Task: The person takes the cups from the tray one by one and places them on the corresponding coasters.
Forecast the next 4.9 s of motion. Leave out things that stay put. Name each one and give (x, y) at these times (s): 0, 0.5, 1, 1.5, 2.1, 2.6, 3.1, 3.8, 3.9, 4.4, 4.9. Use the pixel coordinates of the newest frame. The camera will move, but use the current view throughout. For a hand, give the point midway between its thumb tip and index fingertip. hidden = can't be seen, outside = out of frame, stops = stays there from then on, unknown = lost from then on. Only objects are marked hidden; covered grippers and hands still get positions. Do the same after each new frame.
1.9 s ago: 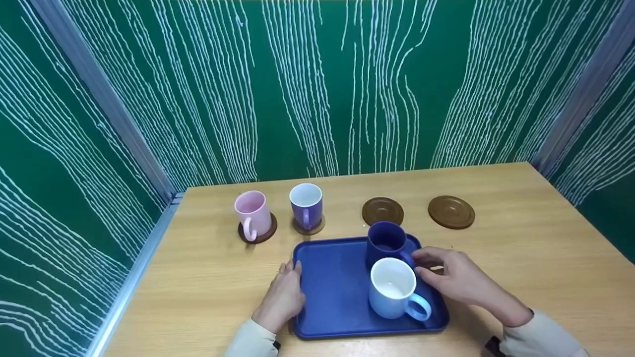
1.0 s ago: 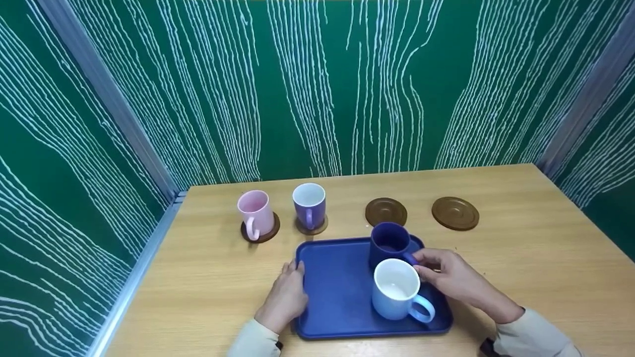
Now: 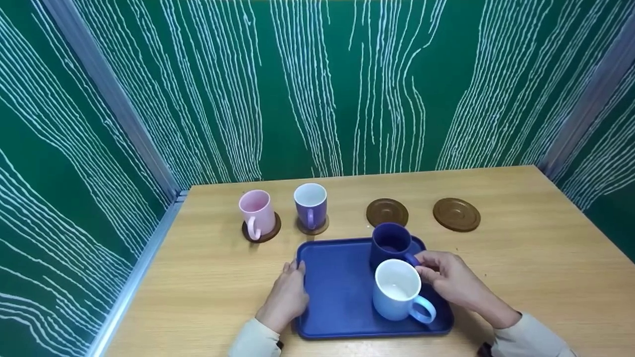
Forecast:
dark blue mug: (390, 246) (391, 245) (397, 232) (397, 207) (394, 192) (391, 199) (390, 201) stops
right hand: (425, 269) (425, 266) (429, 252) (424, 227) (414, 207) (409, 211) (406, 212) (402, 214) (401, 215) (401, 214) (416, 214)

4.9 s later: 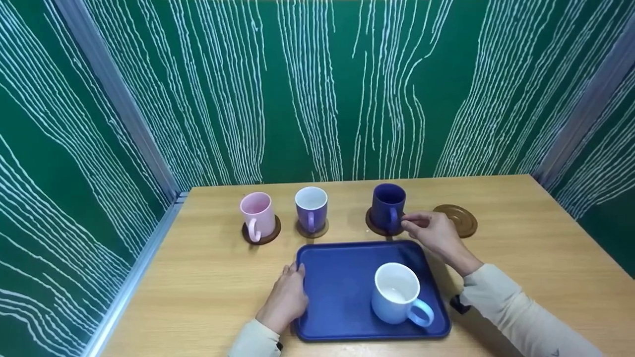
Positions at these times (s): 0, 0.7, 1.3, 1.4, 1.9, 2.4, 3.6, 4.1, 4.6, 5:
light blue mug: (396, 294) (396, 294) (396, 294) (396, 294) (396, 294) (396, 294) (396, 294) (395, 293) (391, 288) (396, 263)
right hand: (416, 219) (432, 251) (435, 298) (434, 304) (432, 312) (431, 316) (434, 319) (434, 315) (432, 304) (432, 279)

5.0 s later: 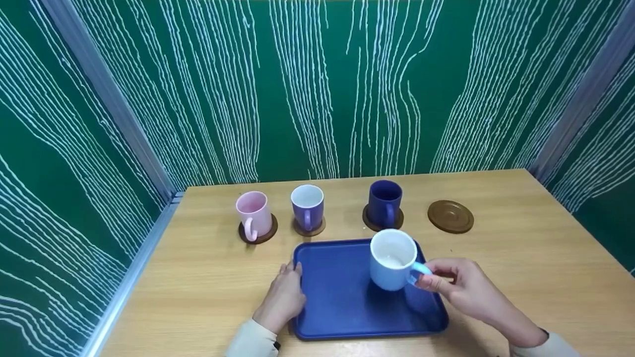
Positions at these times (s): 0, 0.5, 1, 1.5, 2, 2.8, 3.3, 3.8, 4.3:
light blue mug: (393, 260) (409, 213) (432, 183) (451, 175) (459, 180) (457, 198) stops
right hand: (429, 275) (445, 232) (463, 202) (480, 193) (483, 193) (478, 209) (476, 214) stops

